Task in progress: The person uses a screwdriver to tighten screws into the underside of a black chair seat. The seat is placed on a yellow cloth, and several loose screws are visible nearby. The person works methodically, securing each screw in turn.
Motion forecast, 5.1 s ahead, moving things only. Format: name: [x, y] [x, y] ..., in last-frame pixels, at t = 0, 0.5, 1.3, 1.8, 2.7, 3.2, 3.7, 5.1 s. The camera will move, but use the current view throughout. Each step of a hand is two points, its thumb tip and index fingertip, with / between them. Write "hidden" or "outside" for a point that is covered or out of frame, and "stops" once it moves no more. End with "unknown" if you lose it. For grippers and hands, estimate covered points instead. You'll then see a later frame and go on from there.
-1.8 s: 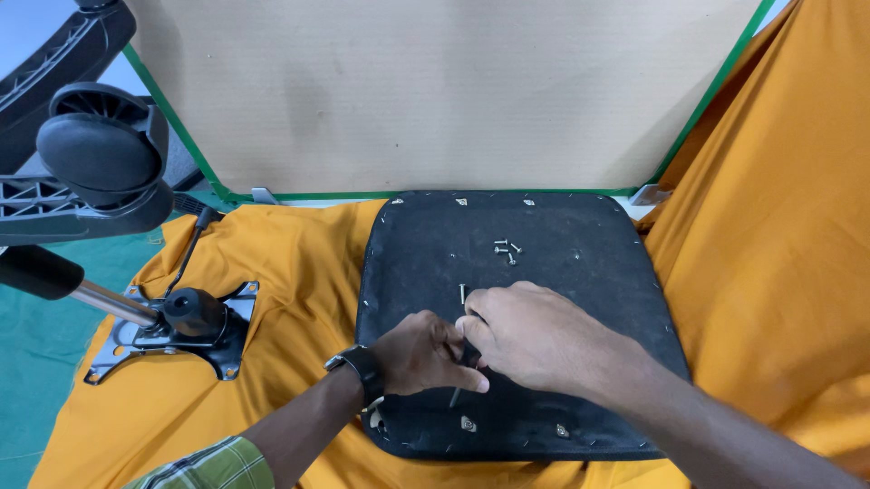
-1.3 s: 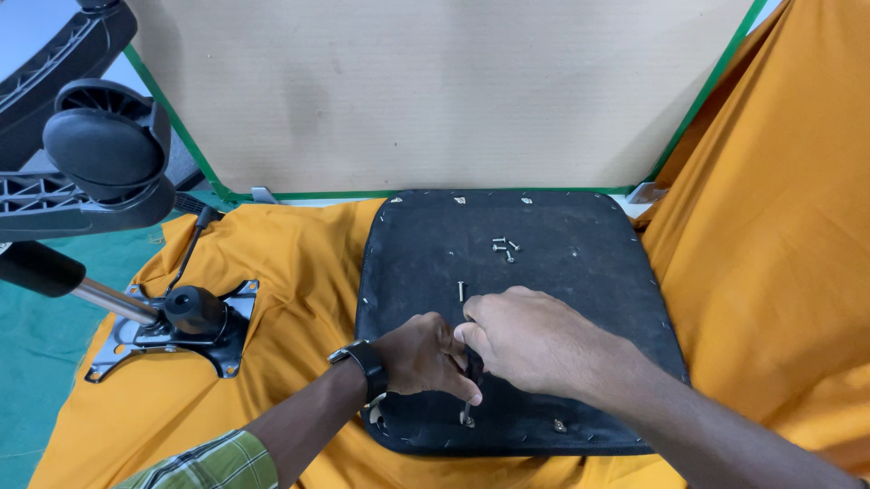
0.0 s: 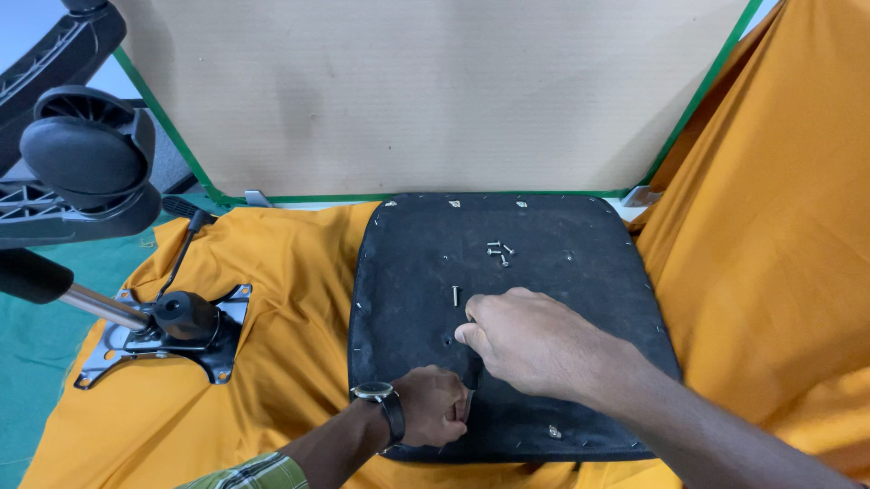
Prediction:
black-handled screwdriver: [473, 372] [469, 373] [470, 379] [474, 403] [468, 383] [476, 369] [479, 367] [475, 386]
left hand: [461, 429]/[456, 426] [463, 429]/[455, 426] [466, 429]/[458, 421] [471, 437]/[464, 425] [461, 432]/[446, 427] [464, 428]/[474, 404] [476, 396]/[463, 384] [466, 414]/[459, 397]
right hand: [459, 336]/[491, 352] [450, 337]/[478, 342] [487, 369]/[438, 383] [459, 363]/[481, 372] [471, 373]/[462, 349] [486, 370]/[453, 344] [500, 380]/[466, 360] [496, 397]/[461, 378]

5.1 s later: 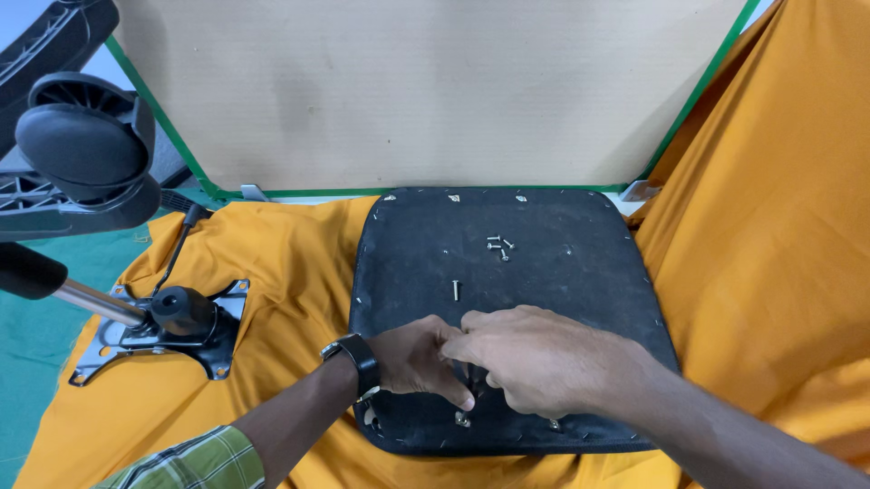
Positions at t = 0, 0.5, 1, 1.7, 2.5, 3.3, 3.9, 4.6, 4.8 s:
left hand: [467, 405]/[460, 389] [472, 411]/[473, 389] [483, 417]/[462, 378] [463, 398]/[467, 380] [495, 403]/[464, 370] [467, 392]/[465, 385] [492, 393]/[475, 357] [466, 397]/[474, 383] [466, 404]/[463, 392]
right hand: [496, 387]/[462, 369] [483, 399]/[503, 377] [452, 354]/[482, 367] [494, 364]/[429, 335] [464, 328]/[509, 357] [510, 369]/[463, 350] [466, 326]/[509, 358] [474, 366]/[491, 374] [496, 387]/[468, 383]

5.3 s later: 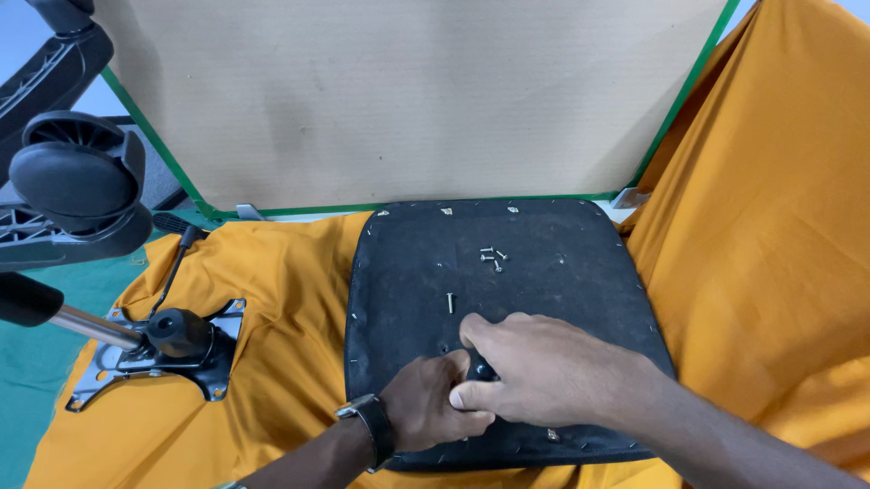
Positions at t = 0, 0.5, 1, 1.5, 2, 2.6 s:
black-handled screwdriver: [480, 375] [470, 384] [479, 384] [471, 392] [457, 395] [466, 393]
left hand: [489, 413]/[462, 398] [469, 424]/[442, 403] [469, 411]/[453, 397] [494, 408]/[473, 384] [471, 434]/[486, 400] [492, 423]/[490, 403]
right hand: [473, 397]/[493, 360] [470, 375]/[485, 356] [489, 403]/[461, 361] [460, 355]/[508, 399] [483, 412]/[470, 385] [468, 420]/[484, 384]

